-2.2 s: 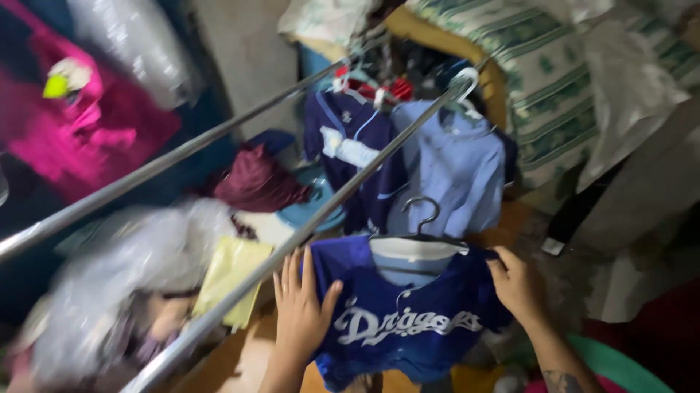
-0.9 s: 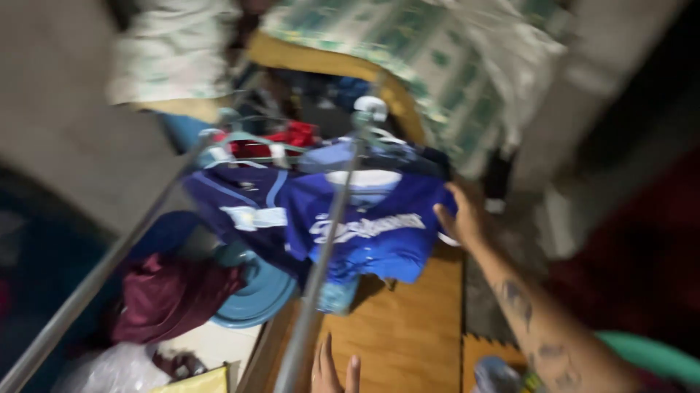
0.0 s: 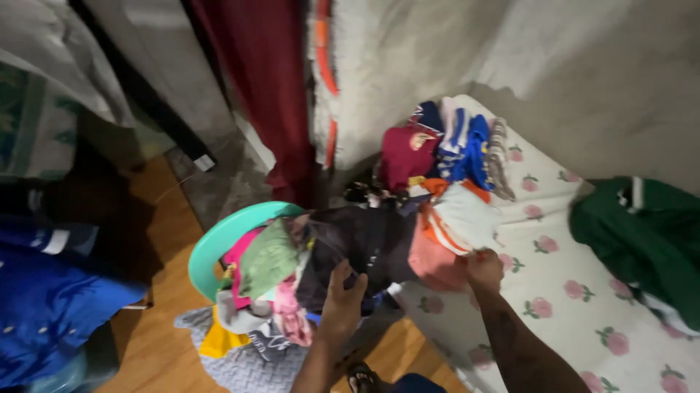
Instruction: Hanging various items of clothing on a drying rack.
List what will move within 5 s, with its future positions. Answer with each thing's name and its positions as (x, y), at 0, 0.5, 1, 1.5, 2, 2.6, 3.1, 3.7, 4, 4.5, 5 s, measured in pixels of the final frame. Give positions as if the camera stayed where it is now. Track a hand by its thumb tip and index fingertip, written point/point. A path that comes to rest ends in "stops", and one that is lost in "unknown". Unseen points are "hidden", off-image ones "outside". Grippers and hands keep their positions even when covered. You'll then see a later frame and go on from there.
orange T-shirt: (440, 224) (440, 224) (440, 224) (443, 231) (440, 222) (419, 312) outside outside hidden hidden hidden
salmon pink garment: (435, 262) (445, 256) (475, 291) (516, 296) (516, 296) (516, 296) (516, 296) hidden hidden hidden hidden
pale white T-shirt: (465, 215) (465, 215) (465, 215) (465, 215) (448, 200) (402, 216) (402, 216) hidden hidden hidden hidden
left hand: (363, 276)/(344, 262) (398, 291)/(385, 275) (415, 299)/(404, 284) (407, 306)/(393, 291) (426, 280)/(416, 265) (338, 245)/(370, 231) outside unknown
right hand: (472, 252)/(477, 251) (458, 262)/(455, 267) (471, 241)/(485, 248) (472, 225)/(469, 233) (464, 230)/(453, 225) (424, 262)/(400, 237) (278, 332)/(253, 305) outside unknown

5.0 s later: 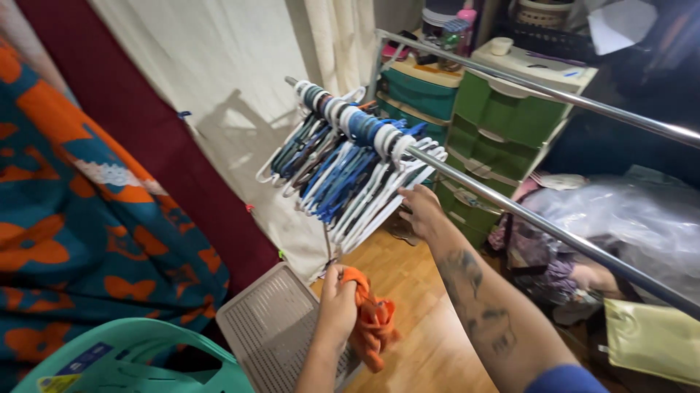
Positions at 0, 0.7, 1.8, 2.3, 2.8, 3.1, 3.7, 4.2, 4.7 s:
orange T-shirt: (372, 322) (382, 328) (474, 355) (524, 370) outside outside outside outside outside
white plastic hanger: (396, 188) (483, 243) (503, 320) (567, 332) outside outside outside hidden outside
left hand: (352, 276)/(357, 277) (391, 270)/(389, 275) (450, 325)/(430, 311) (469, 289)/(472, 285) (589, 331)/(591, 322) outside outside outside outside
right hand: (400, 190)/(412, 184) (501, 262)/(494, 277) (502, 308)/(514, 338) (585, 318)/(592, 347) outside outside outside unknown

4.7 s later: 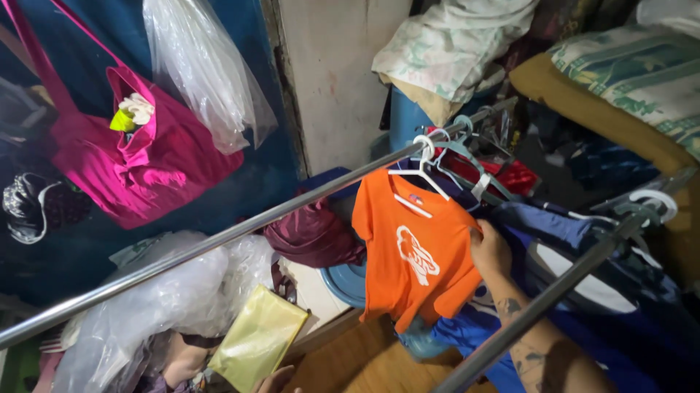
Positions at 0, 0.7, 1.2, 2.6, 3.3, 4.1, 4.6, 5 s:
left hand: (298, 383)/(288, 367) outside outside unknown
right hand: (471, 227)/(479, 221) outside outside unknown

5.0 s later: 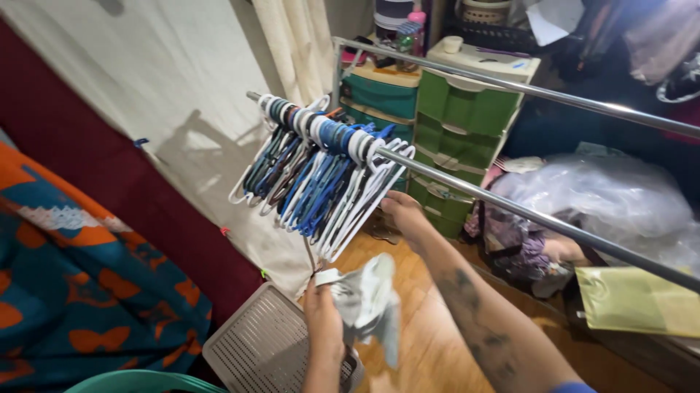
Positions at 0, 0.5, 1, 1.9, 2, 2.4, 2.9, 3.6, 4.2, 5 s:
pale white T-shirt: (366, 300) (362, 331) (380, 322) (454, 351) (456, 352) (510, 382) outside outside outside outside
white plastic hanger: (372, 196) (364, 195) (449, 242) (504, 358) (497, 343) (568, 346) outside outside hidden hidden
left hand: (324, 281)/(331, 272) (343, 293)/(345, 271) (372, 308)/(367, 260) (397, 284)/(399, 270) (416, 295)/(422, 277) (482, 335)/(480, 317) (625, 340)/(612, 327) outside outside outside
right hand: (383, 201)/(380, 194) (364, 190)/(365, 192) (475, 249)/(473, 261) (492, 344)/(506, 358) (487, 343)/(504, 357) (577, 340)/(589, 354) outside outside outside outside

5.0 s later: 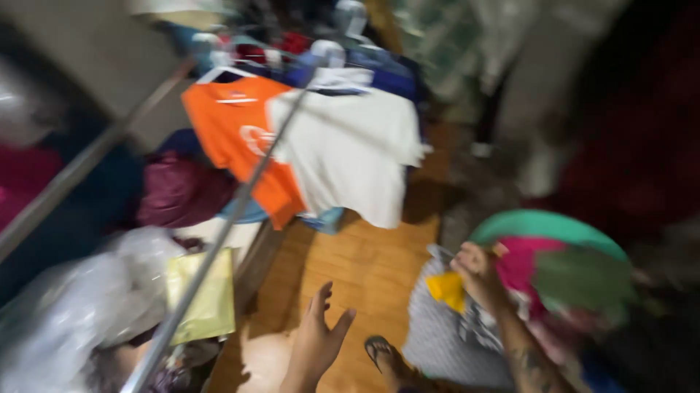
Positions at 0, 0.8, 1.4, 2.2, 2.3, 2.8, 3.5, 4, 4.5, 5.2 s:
left hand: (354, 314)/(329, 284) outside/(677, 379) outside outside outside outside outside outside outside outside
right hand: (458, 261)/(468, 245) outside outside outside outside outside outside outside outside outside

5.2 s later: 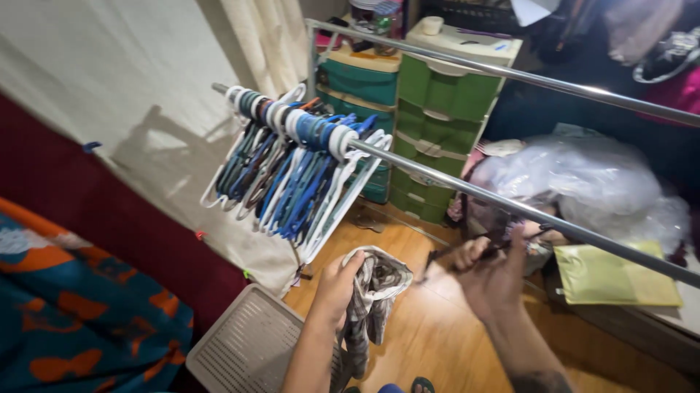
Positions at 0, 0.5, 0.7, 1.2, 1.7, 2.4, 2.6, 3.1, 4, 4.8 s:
grey and white striped garment: (374, 297) (402, 302) (406, 291) (407, 296) (415, 308) (418, 287) (420, 289) (441, 288) (422, 296) (427, 307)
black plastic hanger: (470, 249) (448, 274) (452, 276) (450, 267) (425, 259) (390, 224) (403, 231) (428, 246) (452, 263) (460, 276)
left hand: (359, 254)/(371, 255) (377, 258)/(389, 253) (376, 252)/(388, 246) (398, 257)/(413, 255) (405, 283)/(399, 252) (339, 243)/(348, 242) (351, 247)/(361, 246) (390, 261)/(394, 254) (362, 259)/(391, 259) (387, 290)/(398, 276)
right hand: (515, 233)/(478, 253) (470, 258)/(442, 275) (492, 249)/(465, 265) (484, 245)/(456, 254) (478, 234)/(447, 239) (479, 253)/(472, 248) (484, 248)/(483, 243) (507, 238)/(498, 230) (496, 248)/(477, 252) (510, 246)/(502, 247)

